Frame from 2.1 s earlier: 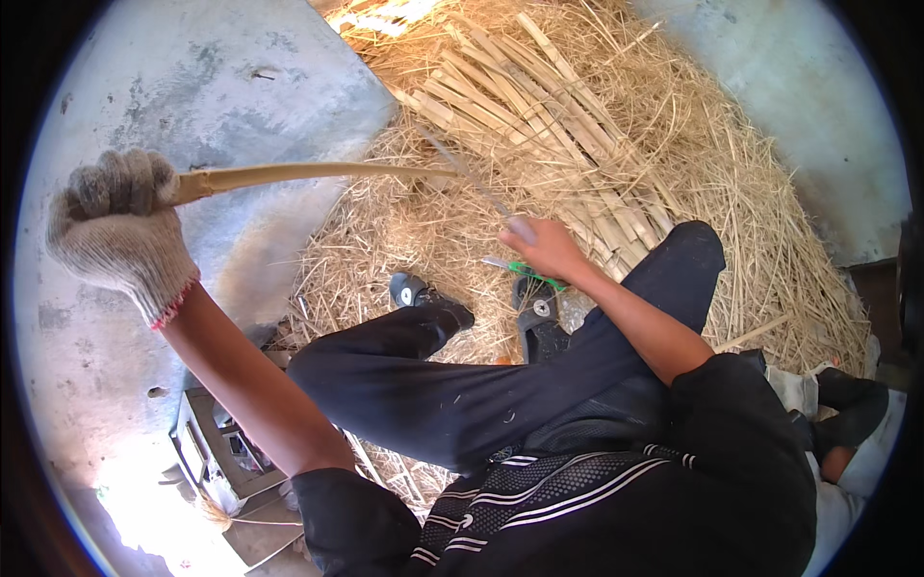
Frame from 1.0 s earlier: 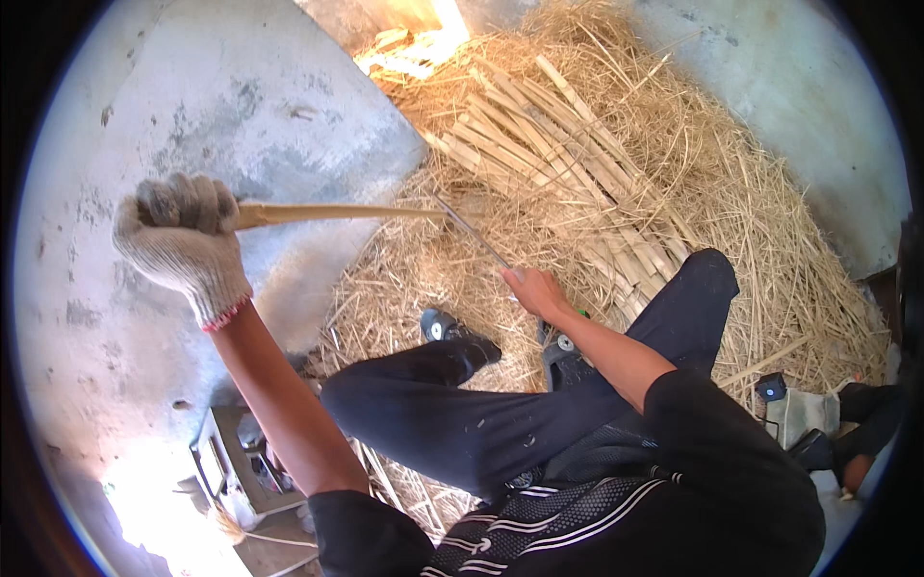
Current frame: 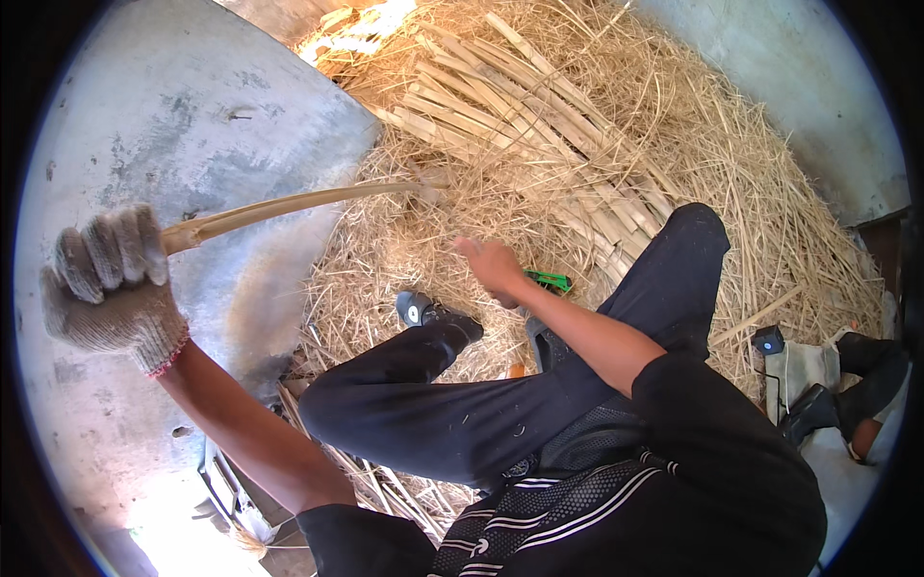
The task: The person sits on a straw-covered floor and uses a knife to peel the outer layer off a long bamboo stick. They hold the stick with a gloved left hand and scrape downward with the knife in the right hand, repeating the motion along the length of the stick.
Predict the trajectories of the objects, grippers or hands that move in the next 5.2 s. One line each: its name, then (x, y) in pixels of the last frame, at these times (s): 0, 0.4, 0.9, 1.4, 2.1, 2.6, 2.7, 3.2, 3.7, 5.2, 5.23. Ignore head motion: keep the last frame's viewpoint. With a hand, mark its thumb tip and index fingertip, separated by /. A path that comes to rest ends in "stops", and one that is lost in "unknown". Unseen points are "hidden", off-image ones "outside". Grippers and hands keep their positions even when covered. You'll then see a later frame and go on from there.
long bamboo stick: (274, 208) (269, 197) (259, 232) (262, 274) (267, 273) (266, 278) (257, 295) (255, 381) (276, 401) (307, 373) (308, 373)
large curved knife with wooden handle: (456, 234) (438, 212) (468, 226) (487, 239) (483, 269) stops
green utility knife: (540, 278) (540, 278) (540, 278) (540, 278) (526, 276) (494, 263) (449, 258) (275, 424) (320, 409) (344, 389) (341, 389)
left hand: (57, 261)/(91, 298) (44, 265)/(88, 288) (62, 328)/(112, 338) (97, 360)/(133, 379) (99, 363)/(139, 378) (93, 378)/(147, 394) (98, 397)/(157, 412) (166, 448)/(214, 454) (190, 493)/(245, 480) (199, 480)/(234, 486) (197, 481)/(232, 488)
right hand: (458, 239)/(478, 268) (449, 235)/(467, 263) (489, 241)/(501, 263) (527, 266)/(528, 259) (551, 279)/(557, 257) (530, 254)/(538, 240) (509, 229)/(520, 221) (367, 340)/(370, 323) (380, 364)/(361, 329) (380, 324)/(386, 303) (378, 328)/(383, 307)

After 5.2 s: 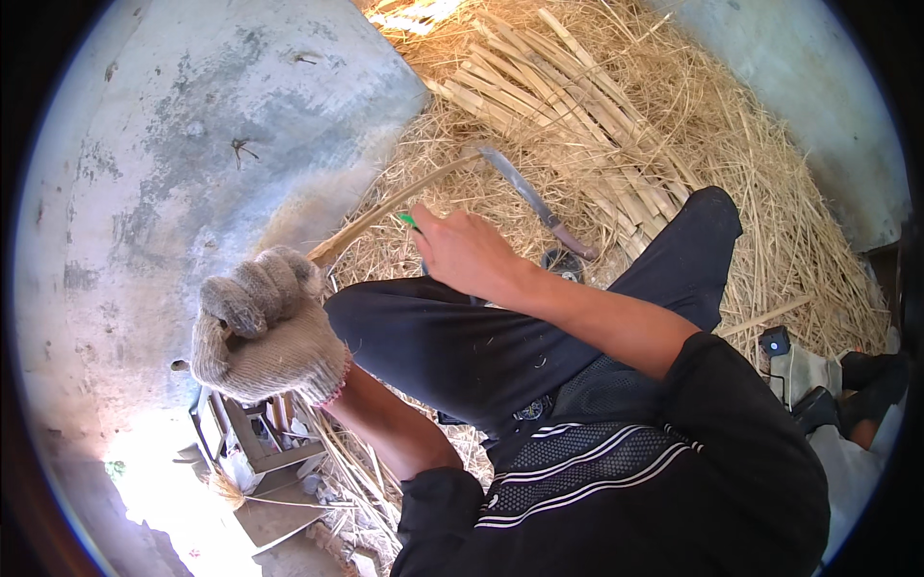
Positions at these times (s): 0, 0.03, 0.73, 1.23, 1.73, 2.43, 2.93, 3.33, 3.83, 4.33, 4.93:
long bamboo stick: (368, 219) (369, 220) (378, 199) (374, 214) (327, 246) (328, 307) (330, 310) (336, 273) (305, 285) (319, 286) (353, 243)
green utility knife: (409, 221) (405, 221) (394, 253) (386, 233) (516, 202) (474, 204) (432, 271) (388, 295) (400, 291) (438, 276) (483, 245)
left hand: (211, 312)/(245, 335) (209, 311)/(243, 336) (173, 283)/(224, 317) (183, 289)/(235, 323) (118, 371)/(177, 406) (124, 421)/(193, 453) (147, 459)/(222, 477) (205, 351)/(261, 360) (147, 412)/(204, 435) (162, 536)/(174, 514) (167, 425)/(225, 440)
right hand: (422, 237)/(429, 221) (419, 240)/(427, 223) (408, 264)/(422, 249) (406, 247)/(414, 232) (509, 209)/(524, 211) (465, 214)/(476, 210) (425, 287)/(441, 274) (392, 308)/(408, 295) (393, 301)/(406, 290) (432, 284)/(443, 272) (471, 258)/(480, 249)

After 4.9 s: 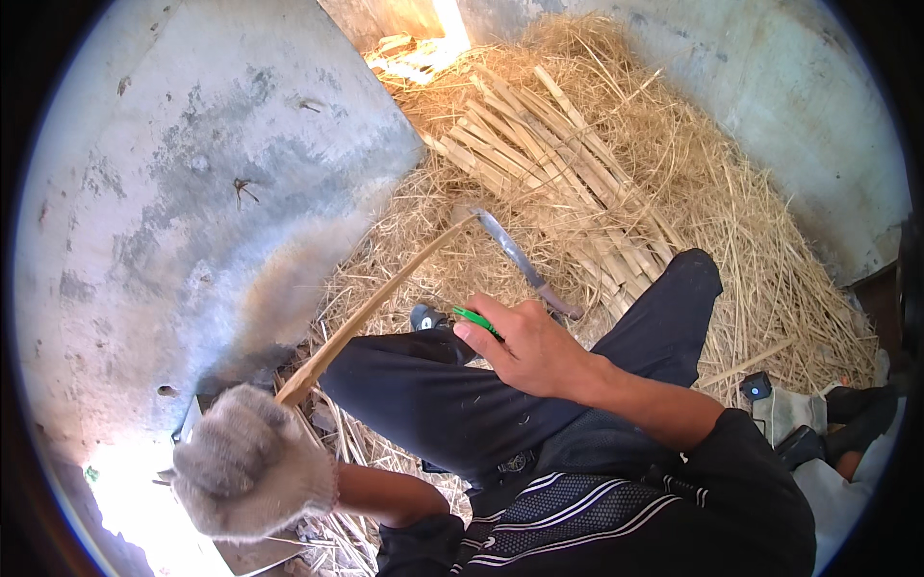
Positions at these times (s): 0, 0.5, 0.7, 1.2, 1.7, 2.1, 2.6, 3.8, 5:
long bamboo stick: (357, 320) (315, 345) (341, 322) (335, 333) (363, 310) (332, 319) (355, 317) (357, 304) (347, 307)
green utility knife: (472, 319) (425, 358) (398, 367) (400, 332) (393, 340) (419, 331) (396, 347) (406, 311) (407, 298)
left hand: (184, 470)/(236, 485) (185, 476)/(241, 485) (208, 421)/(261, 427) (197, 432)/(255, 448) (251, 370)/(298, 392) (171, 438)/(235, 461) (219, 412)/(273, 430) (208, 402)/(262, 423) (209, 407)/(258, 430)
right hand: (461, 333)/(470, 322) (414, 368)/(427, 357) (392, 381)/(410, 370) (401, 347)/(422, 341) (393, 354)/(414, 345) (410, 345)/(422, 333) (397, 356)/(413, 346) (400, 321)/(414, 315) (403, 311)/(417, 304)

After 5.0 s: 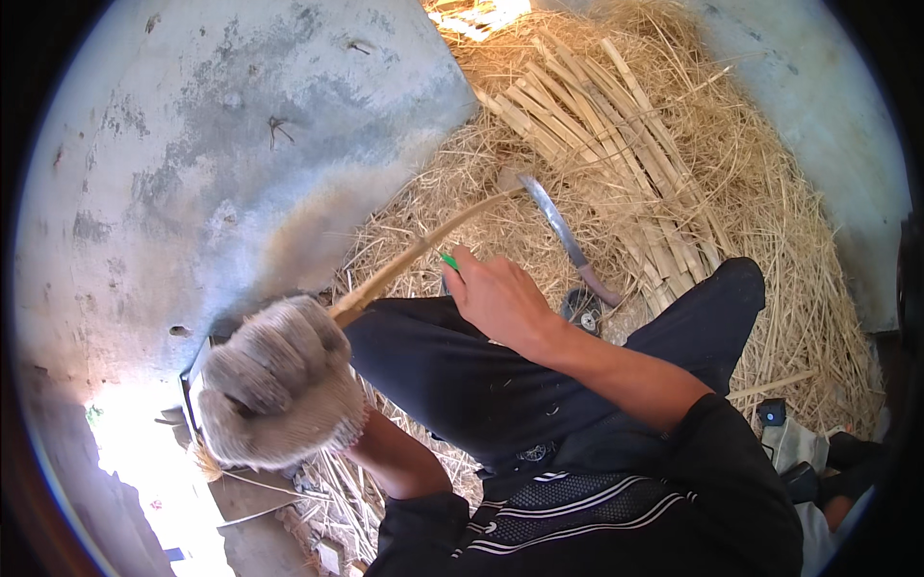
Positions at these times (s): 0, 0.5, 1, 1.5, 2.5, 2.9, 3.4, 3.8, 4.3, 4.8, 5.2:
long bamboo stick: (390, 271) (386, 278) (405, 273) (379, 247) (354, 253) (373, 238) (358, 247) (366, 241) (372, 236) (382, 228) (391, 213)
green utility knife: (450, 261) (413, 289) (425, 278) (438, 267) (519, 249) (486, 228) (423, 243) (454, 248) (450, 233) (451, 230) (500, 215)
left hand: (209, 384)/(267, 411) (196, 374)/(249, 400) (203, 367)/(268, 394) (168, 351)/(248, 357) (166, 366)/(242, 361) (171, 348)/(244, 356) (166, 331)/(225, 347) (167, 333)/(226, 350) (166, 326)/(223, 343) (164, 314)/(222, 336) (151, 297)/(219, 321)
right hand: (445, 276)/(460, 269) (426, 284)/(444, 282) (532, 256)/(538, 250) (450, 279)/(453, 257) (515, 261)/(522, 250) (479, 245)/(489, 236) (440, 259)/(449, 244) (464, 268)/(470, 256) (475, 242)/(478, 236) (468, 243)/(473, 226) (506, 229)/(511, 220)

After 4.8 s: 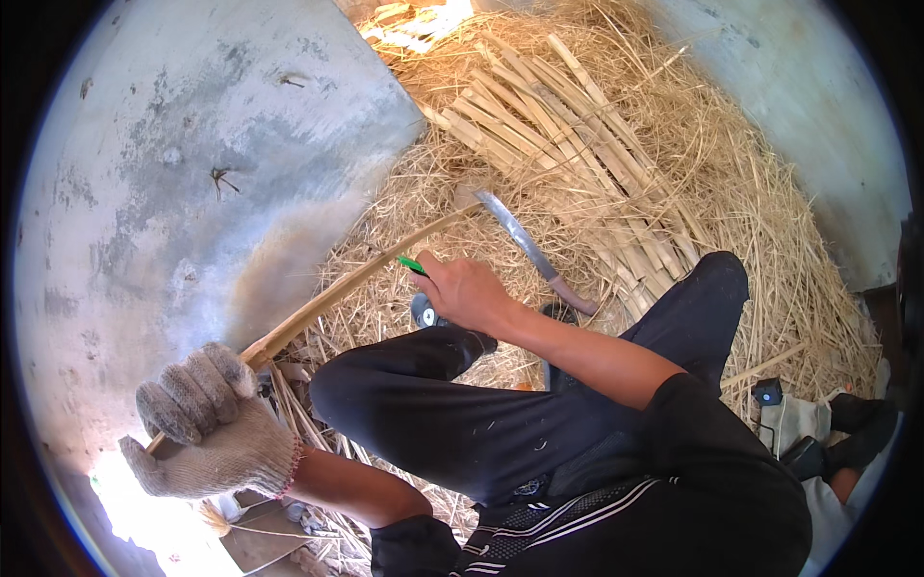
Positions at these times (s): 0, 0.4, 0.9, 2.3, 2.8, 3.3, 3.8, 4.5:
long bamboo stick: (325, 300) (329, 288) (332, 284) (331, 276) (323, 273) (318, 277) (272, 307) (349, 431)
green utility knife: (411, 265) (463, 237) (451, 229) (401, 241) (512, 239) (458, 248) (403, 269) (474, 345)
left hand: (131, 432)/(188, 442) (112, 426)/(179, 438) (111, 424)/(179, 441) (105, 407)/(177, 420) (102, 386)/(164, 403) (91, 391)/(161, 404) (99, 402)/(171, 406) unknown
right hand: (430, 277)/(433, 258) (471, 251)/(475, 241) (465, 243)/(469, 235) (413, 260)/(419, 242) (514, 265)/(516, 255) (458, 264)/(466, 254) (411, 282)/(421, 269) (482, 367)/(495, 353)

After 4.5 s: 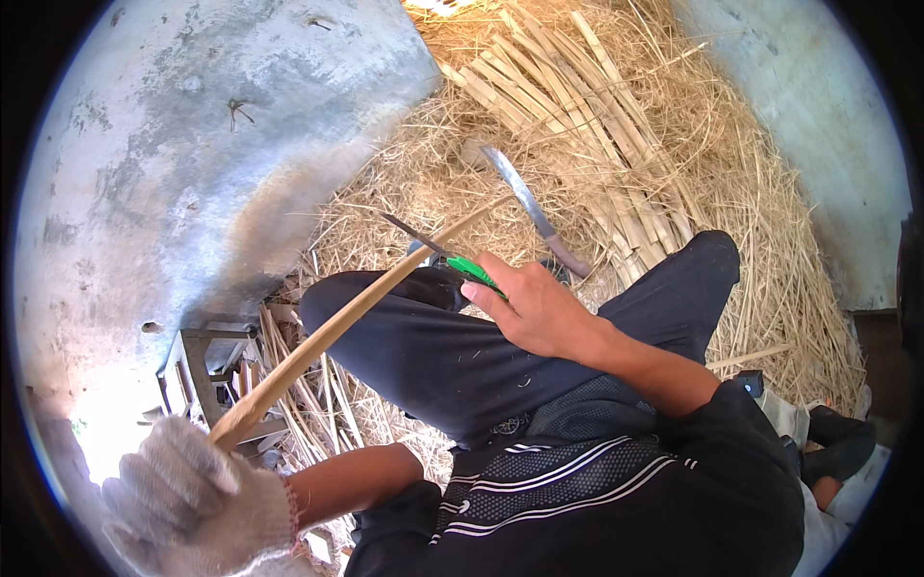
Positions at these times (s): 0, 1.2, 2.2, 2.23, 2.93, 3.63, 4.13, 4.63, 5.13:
long bamboo stick: (335, 327) (350, 307) (298, 318) (299, 318) (274, 298) (322, 283) (335, 293) (343, 280) (338, 288)
green utility knife: (465, 267) (431, 294) (457, 242) (456, 244) (392, 269) (429, 245) (461, 243) (449, 256) (449, 254)
left hand: (122, 517)/(133, 479) (148, 486)/(232, 484) (135, 438)/(204, 448) (135, 439)/(205, 448) (112, 383)/(169, 399) (102, 367)/(168, 399) (117, 394)/(192, 421) (114, 406)/(197, 431) (115, 398)/(195, 432)
right hand: (471, 288)/(484, 279) (447, 307)/(456, 290) (464, 258)/(459, 237) (465, 257)/(460, 236) (422, 283)/(395, 246) (452, 273)/(449, 246) (476, 266)/(476, 243) (466, 277)/(472, 265) (469, 280)/(477, 266)

